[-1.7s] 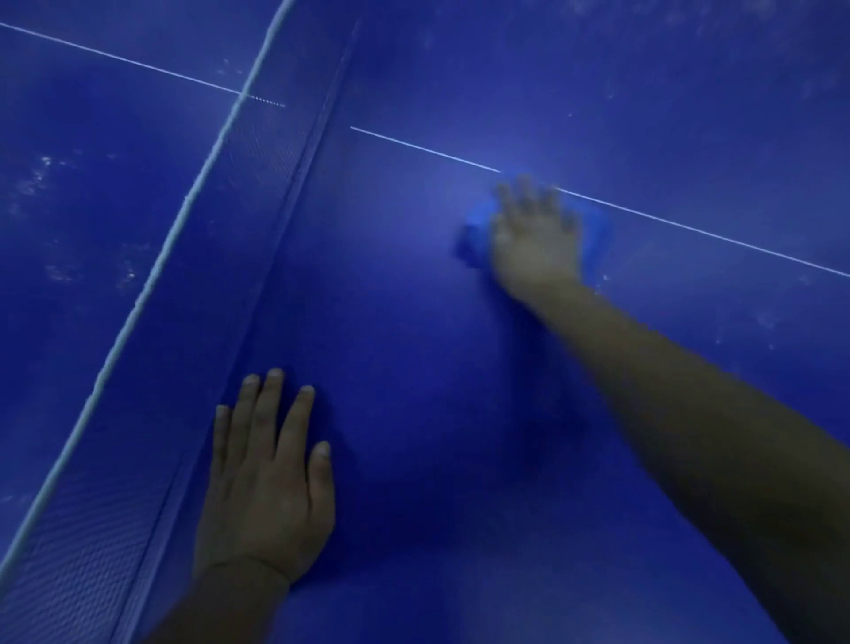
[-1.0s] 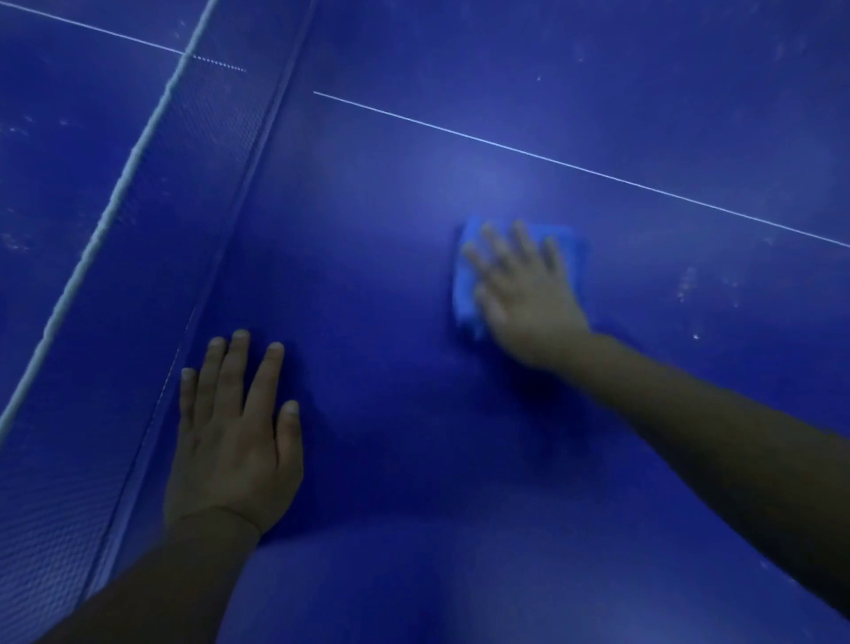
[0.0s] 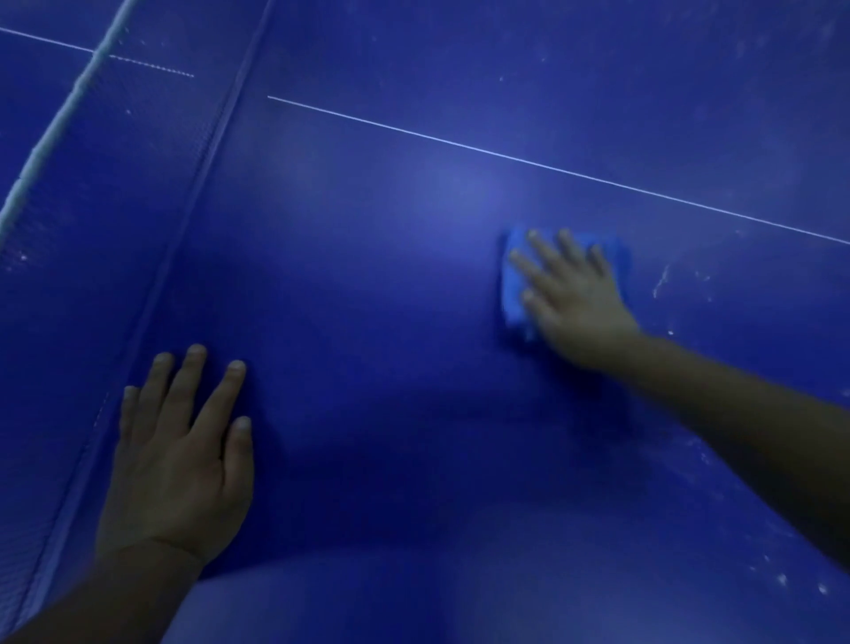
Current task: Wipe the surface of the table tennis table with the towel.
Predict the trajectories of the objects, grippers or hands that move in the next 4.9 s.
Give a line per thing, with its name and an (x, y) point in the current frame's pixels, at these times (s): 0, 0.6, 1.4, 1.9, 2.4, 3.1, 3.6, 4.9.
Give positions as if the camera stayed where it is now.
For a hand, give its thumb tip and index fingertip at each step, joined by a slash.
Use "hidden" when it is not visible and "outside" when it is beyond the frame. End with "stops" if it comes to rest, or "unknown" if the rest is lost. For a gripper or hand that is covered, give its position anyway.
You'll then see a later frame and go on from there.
blue towel: (566, 285) (630, 258) (685, 586) outside outside outside outside outside
left hand: (239, 413)/(228, 362) (240, 410)/(226, 357) (254, 419)/(231, 358) (431, 621)/(431, 524) outside/(481, 565) outside/(482, 566) outside/(482, 567) outside/(478, 561)
right hand: (525, 295)/(516, 257) (591, 255)/(594, 219) (630, 572)/(632, 513) outside/(646, 617) outside outside outside outside

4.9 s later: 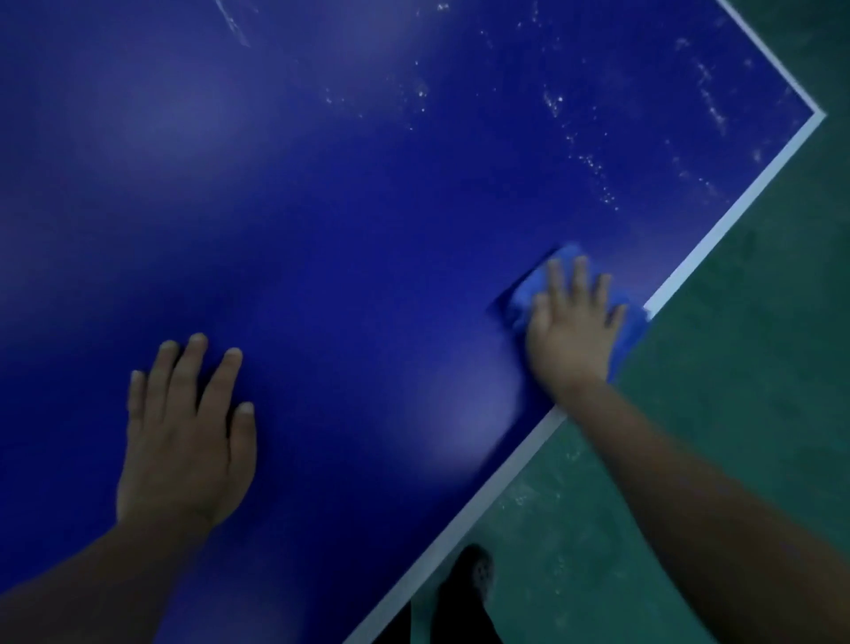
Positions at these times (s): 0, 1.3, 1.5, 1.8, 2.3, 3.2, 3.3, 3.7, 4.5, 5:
blue towel: (576, 313) (463, 243) (393, 252) (222, 133) outside outside outside outside outside outside
left hand: (241, 403)/(221, 355) (243, 401)/(226, 355) (242, 399)/(224, 361) (175, 228)/(122, 206) (181, 204)/(136, 184) (185, 208)/(144, 189) (185, 210)/(145, 191) (182, 206)/(143, 191) (179, 203)/(139, 186) (180, 201)/(138, 185)
right hand: (546, 295)/(561, 262) (421, 259)/(414, 219) (350, 273)/(336, 236) (185, 161)/(146, 127) outside outside outside outside outside outside

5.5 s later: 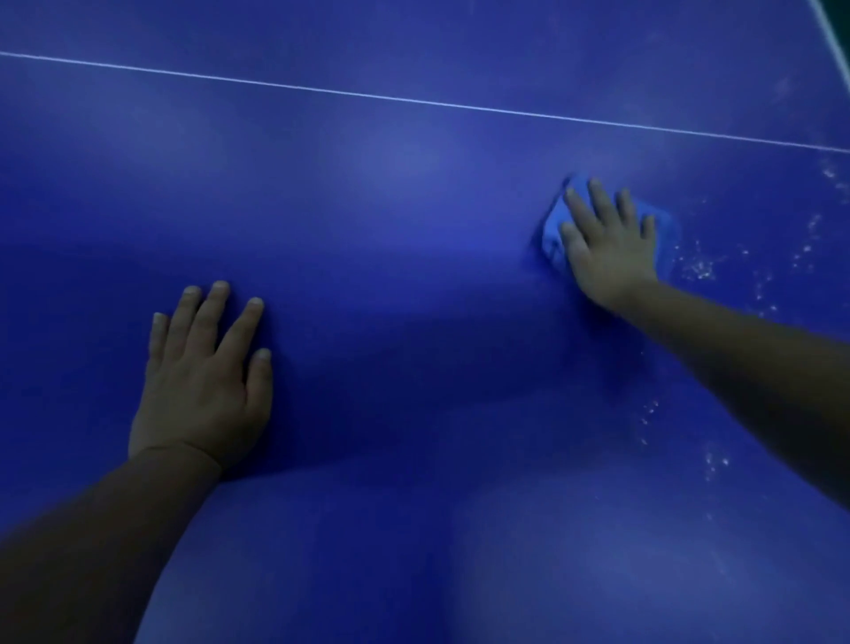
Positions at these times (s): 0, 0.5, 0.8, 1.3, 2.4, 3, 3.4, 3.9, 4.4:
blue towel: (608, 235) (619, 482) (617, 524) outside (602, 449) outside outside outside outside
left hand: (261, 349)/(247, 300) (265, 354)/(238, 300) (340, 536)/(337, 449) (348, 579)/(366, 502) outside/(469, 557) stops
right hand: (567, 223)/(572, 187) (563, 482)/(551, 428) (570, 501)/(582, 448) outside/(500, 598) (576, 424)/(600, 384) (614, 643)/(629, 583) outside/(714, 643) outside outside

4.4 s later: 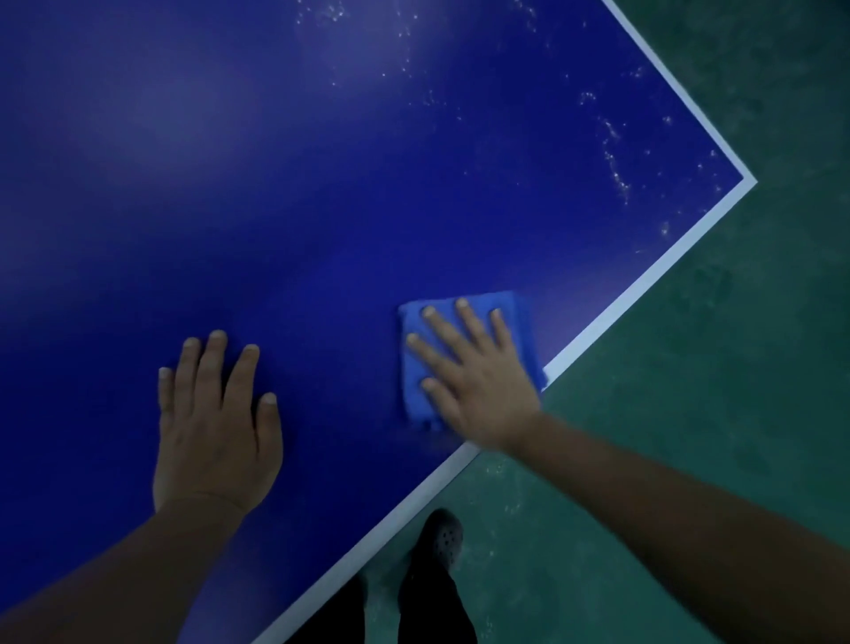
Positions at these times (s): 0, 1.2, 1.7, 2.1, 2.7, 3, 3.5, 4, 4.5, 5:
blue towel: (469, 360) (568, 287) (481, 170) (456, 166) (440, 94) (329, 125) (329, 30) outside outside outside
left hand: (263, 394)/(240, 348) (262, 394)/(240, 349) (281, 365)/(249, 344) (319, 263)/(273, 252) (314, 271)/(269, 255) (313, 271)/(267, 255) (315, 273)/(270, 257) (263, 196)/(215, 184) (221, 114)/(175, 102) (223, 118)/(188, 115)
right hand: (429, 378)/(415, 334) (532, 264)/(551, 233) (446, 193)/(425, 167) (430, 197)/(398, 177) (408, 113)/(388, 86) (305, 155)/(268, 141) (302, 54)/(274, 34) outside outside outside

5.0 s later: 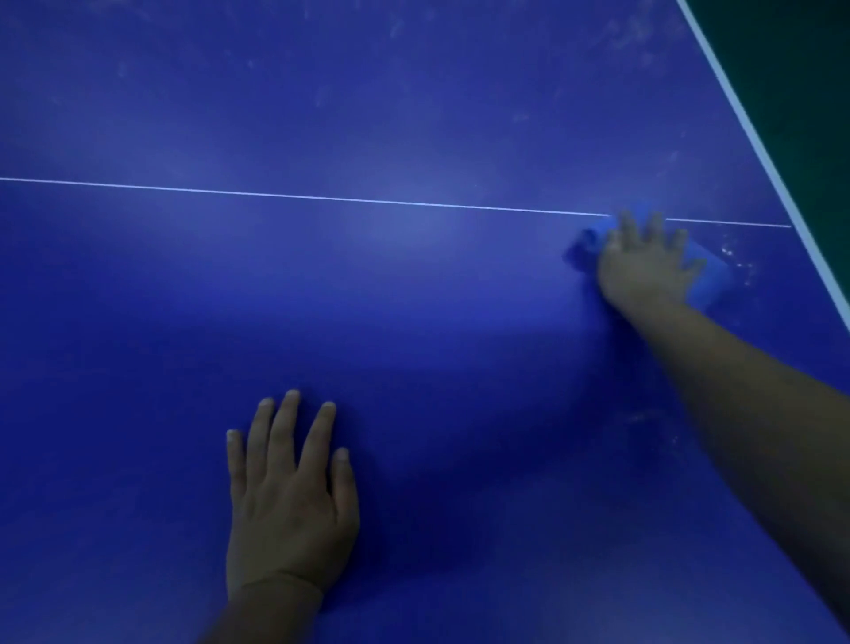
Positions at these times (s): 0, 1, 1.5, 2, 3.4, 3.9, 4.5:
blue towel: (655, 263) (671, 252) (647, 289) (683, 352) outside outside outside
left hand: (338, 452)/(320, 409) (341, 451)/(322, 412) (342, 453)/(323, 413) (343, 452)/(324, 409) outside outside outside
right hand: (615, 237)/(629, 214) (634, 242)/(637, 213) (601, 276)/(600, 242) (636, 355)/(627, 309) outside/(717, 617) outside outside

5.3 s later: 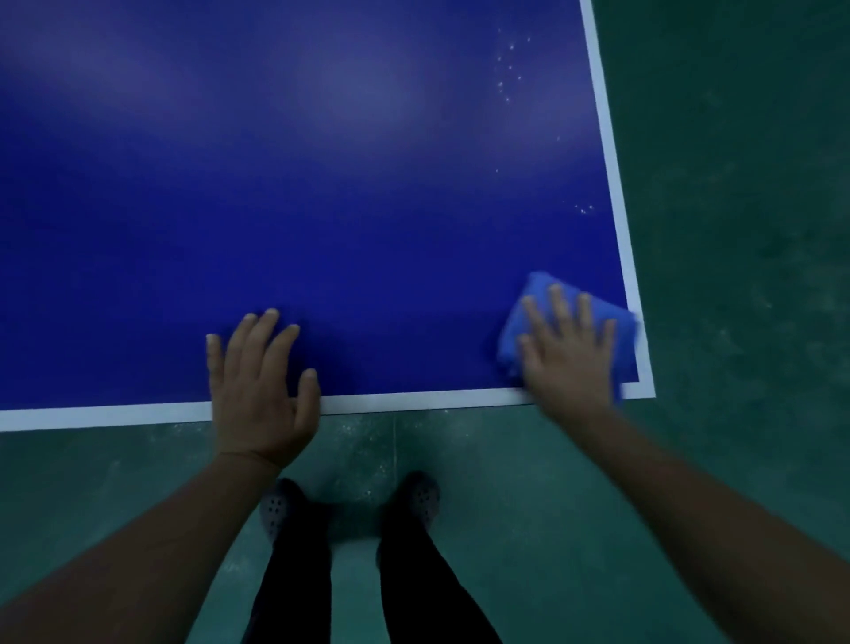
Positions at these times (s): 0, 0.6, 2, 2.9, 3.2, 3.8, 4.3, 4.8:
blue towel: (568, 337) (595, 292) (641, 255) (595, 281) (441, 360) (444, 349) (557, 347) (628, 327)
left hand: (304, 365)/(285, 328) (343, 357)/(327, 320) (344, 357)/(322, 321) (343, 358)/(324, 322) (342, 357)/(322, 322) (337, 354)/(309, 317) (346, 356)/(316, 322) (388, 287)/(362, 257)
right hand: (529, 336)/(534, 301) (559, 276)/(576, 246) (634, 237)/(650, 230) (571, 267)/(573, 248) (412, 369)/(401, 335) (417, 366)/(395, 340) (525, 349)/(515, 325) (606, 321)/(600, 300)

